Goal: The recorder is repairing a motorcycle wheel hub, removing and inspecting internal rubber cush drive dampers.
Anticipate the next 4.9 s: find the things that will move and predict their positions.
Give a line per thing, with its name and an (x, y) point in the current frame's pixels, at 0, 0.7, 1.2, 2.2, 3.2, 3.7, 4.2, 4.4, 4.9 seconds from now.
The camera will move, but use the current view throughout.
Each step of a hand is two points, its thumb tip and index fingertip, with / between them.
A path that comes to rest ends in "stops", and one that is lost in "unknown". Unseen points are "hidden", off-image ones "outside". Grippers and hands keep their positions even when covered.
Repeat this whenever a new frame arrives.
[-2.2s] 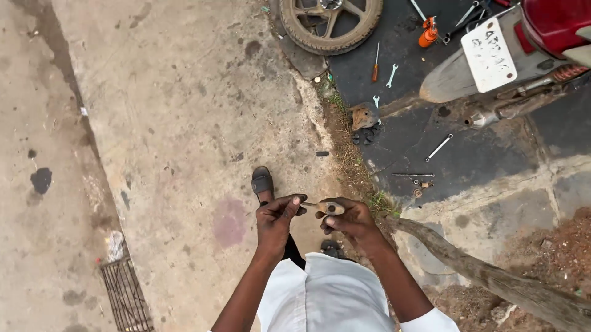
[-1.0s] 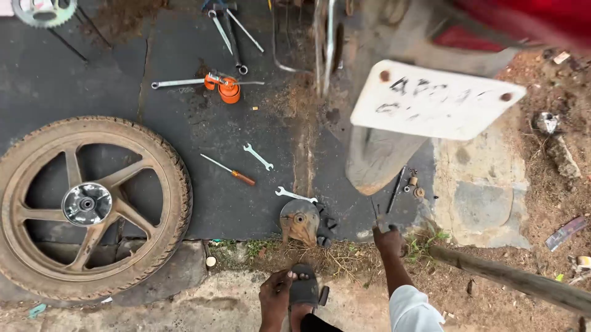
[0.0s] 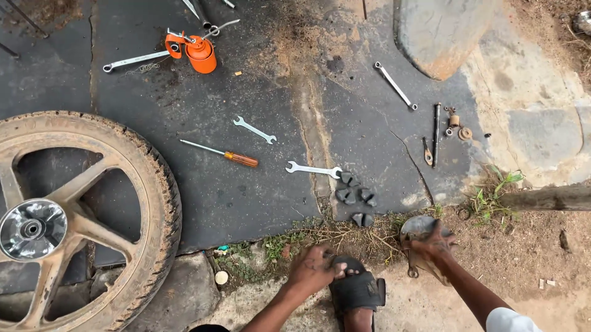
motorcycle wheel with muddy tyre: (33, 230) (33, 230) (33, 230) (33, 230) (33, 230) (74, 240) (114, 267) stops
bunch of black rubber cush drive dampers: (356, 197) (355, 212) (355, 203) (51, 328) outside outside (4, 324) (42, 291) (90, 260)
round grey brake panel with rusty lever: (420, 234) (425, 246) (425, 246) hidden hidden hidden hidden hidden hidden
left hand: (341, 270)/(334, 255) (298, 252)/(288, 234) (305, 249)/(301, 241) outside outside outside outside outside outside
right hand: (401, 240)/(435, 217) (362, 252)/(338, 212) (353, 230)/(352, 195) (229, 252)/(205, 247) outside outside/(124, 286) (26, 283)/(37, 272) (43, 290)/(30, 270) (123, 245)/(133, 236)

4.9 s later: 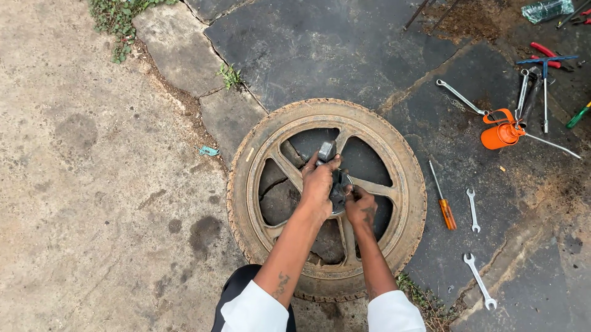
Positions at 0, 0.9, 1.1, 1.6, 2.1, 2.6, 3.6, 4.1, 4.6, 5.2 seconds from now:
bunch of black rubber cush drive dampers: (336, 179) (345, 182) (348, 181) (339, 179) (334, 177) (339, 171) (317, 169) (322, 171) (322, 172) (331, 171)
left hand: (338, 158)/(335, 150) (353, 160)/(349, 155) (357, 160)/(354, 154) (345, 156)/(342, 152) (341, 142)/(339, 145) (327, 134)/(346, 139) (297, 129)/(311, 134) (302, 132)/(317, 135) (303, 134)/(319, 138) (323, 138)/(339, 163)
right hand: (347, 190)/(353, 190) (343, 203)/(346, 195) (339, 203)/(343, 194) (341, 200)/(344, 199) (345, 197)/(344, 189) (359, 167)/(351, 157) (340, 180)/(336, 172) (333, 186)/(338, 173) (328, 180)/(339, 177) (352, 162)/(351, 153)

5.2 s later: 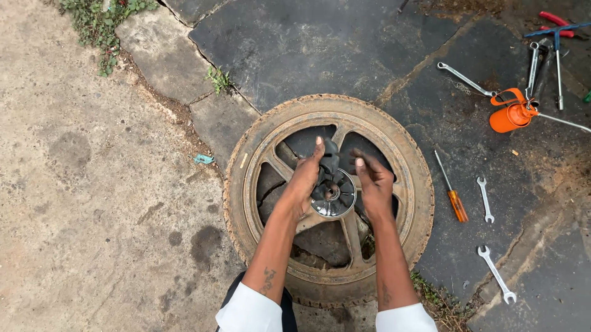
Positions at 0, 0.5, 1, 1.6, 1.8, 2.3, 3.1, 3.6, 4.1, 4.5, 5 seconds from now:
motorcycle wheel with muddy tyre: (331, 196) (331, 196) (331, 196) (331, 196) (331, 196) (331, 196) (331, 196) (331, 196) (331, 196) (331, 196) (331, 176)
bunch of black rubber cush drive dampers: (329, 173) (339, 180) (336, 176) (330, 186) (331, 182) (325, 186) (337, 192) (333, 189) (333, 194) (334, 193) (326, 174)
left hand: (319, 139)/(337, 164) (347, 166)/(328, 163) (330, 173)/(320, 166) (319, 175)/(298, 162) (318, 174)/(301, 162) (318, 147)/(334, 153) (319, 189)/(316, 180) (329, 199)/(325, 185) (320, 192)/(318, 190) (318, 192)/(316, 193) (354, 239)/(345, 217)
right hand: (352, 161)/(352, 150) (343, 193)/(344, 171) (338, 174)/(342, 158) (332, 181)/(329, 171) (325, 194)/(325, 181) (314, 200)/(324, 173) (342, 207)/(348, 193) (329, 205)/(331, 186) (332, 213)/(337, 197) (333, 211)/(341, 204) (369, 250)/(392, 280)

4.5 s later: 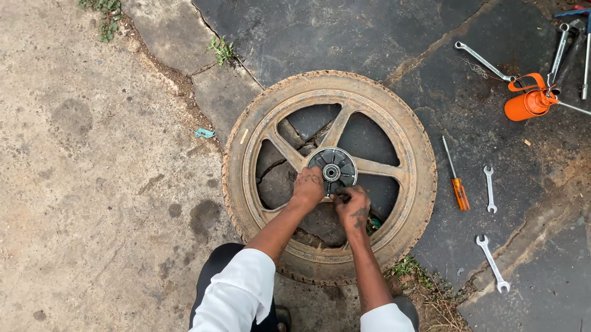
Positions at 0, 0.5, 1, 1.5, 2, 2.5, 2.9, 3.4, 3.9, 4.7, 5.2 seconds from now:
motorcycle wheel with muddy tyre: (331, 174) (330, 163) (347, 170) outside outside outside outside outside outside (589, 328) outside
bunch of black rubber cush drive dampers: (333, 179) (325, 159) (325, 159) (372, 199) hidden hidden hidden hidden hidden hidden hidden
left hand: (317, 178)/(316, 179) (352, 226)/(343, 204) (326, 289)/(333, 230) outside/(414, 273) (477, 319)/(461, 257) (503, 265)/(531, 143) outside outside outside outside unknown
right hand: (332, 198)/(339, 191) (367, 238)/(388, 268) (379, 250)/(363, 242) (512, 316)/(495, 293) outside outside (486, 318)/(487, 309) (385, 311)/(398, 302) (399, 206)/(423, 181) (403, 200)/(408, 203) outside

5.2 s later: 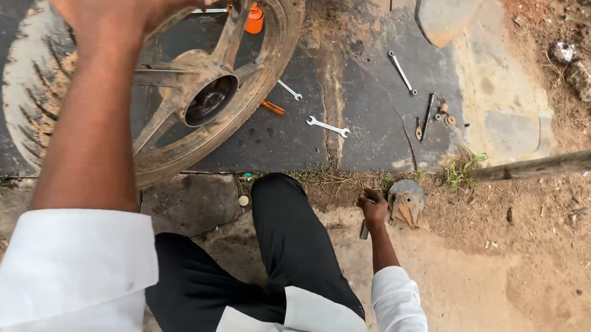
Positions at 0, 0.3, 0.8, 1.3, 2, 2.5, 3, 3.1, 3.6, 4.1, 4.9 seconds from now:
motorcycle wheel with muddy tyre: (174, 68) (179, 69) (188, 72) (179, 58) (188, 44) (179, 45) (182, 54) (180, 48) (191, 50) (186, 51) (172, 56)
small dark folded piece of sandpaper: (365, 230) (365, 230) (350, 139) (208, 120) (188, 111) (199, 103) (210, 95) (195, 105) (199, 110) (208, 93) (197, 99)
right hand: (361, 194)/(365, 189) (379, 223)/(384, 224) (340, 139)/(347, 129) (200, 124)/(201, 118) (193, 127)/(182, 115) (201, 140)/(188, 100) (225, 120)/(202, 101) (214, 123)/(199, 101) (198, 144)/(193, 105) (221, 133)/(199, 99) (219, 131)/(193, 102)

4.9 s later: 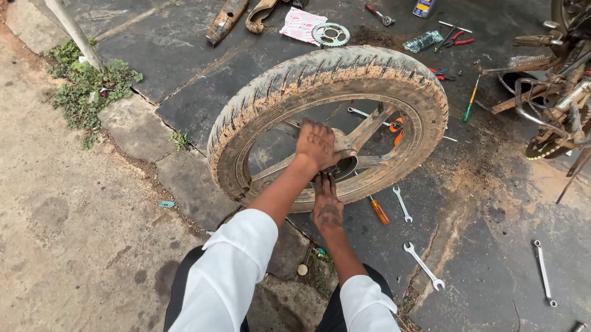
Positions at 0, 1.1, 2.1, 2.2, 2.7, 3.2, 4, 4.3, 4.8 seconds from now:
motorcycle wheel with muddy tyre: (329, 140) (341, 144) (339, 142) (342, 146) (333, 151) (338, 144) (330, 145) stops
small dark folded piece of sandpaper: (323, 174) (322, 173) (336, 170) (324, 172) (320, 174) (348, 165) (331, 172) (313, 175) (329, 174)
left hand: (352, 159)/(332, 129) (321, 152)/(345, 128) (317, 165)/(331, 123) (315, 167)/(333, 125) (325, 145)/(333, 132) (316, 145)/(336, 128) (308, 158)/(314, 137) (307, 162)/(314, 133) (311, 154)/(317, 132)
right hand: (318, 206)/(319, 174) (309, 190)/(317, 166) (322, 214)/(326, 174) (303, 210)/(324, 175) (315, 200)/(323, 169) (311, 189)/(327, 168) (322, 203)/(322, 174) (299, 206)/(314, 173) (313, 197)/(317, 171)

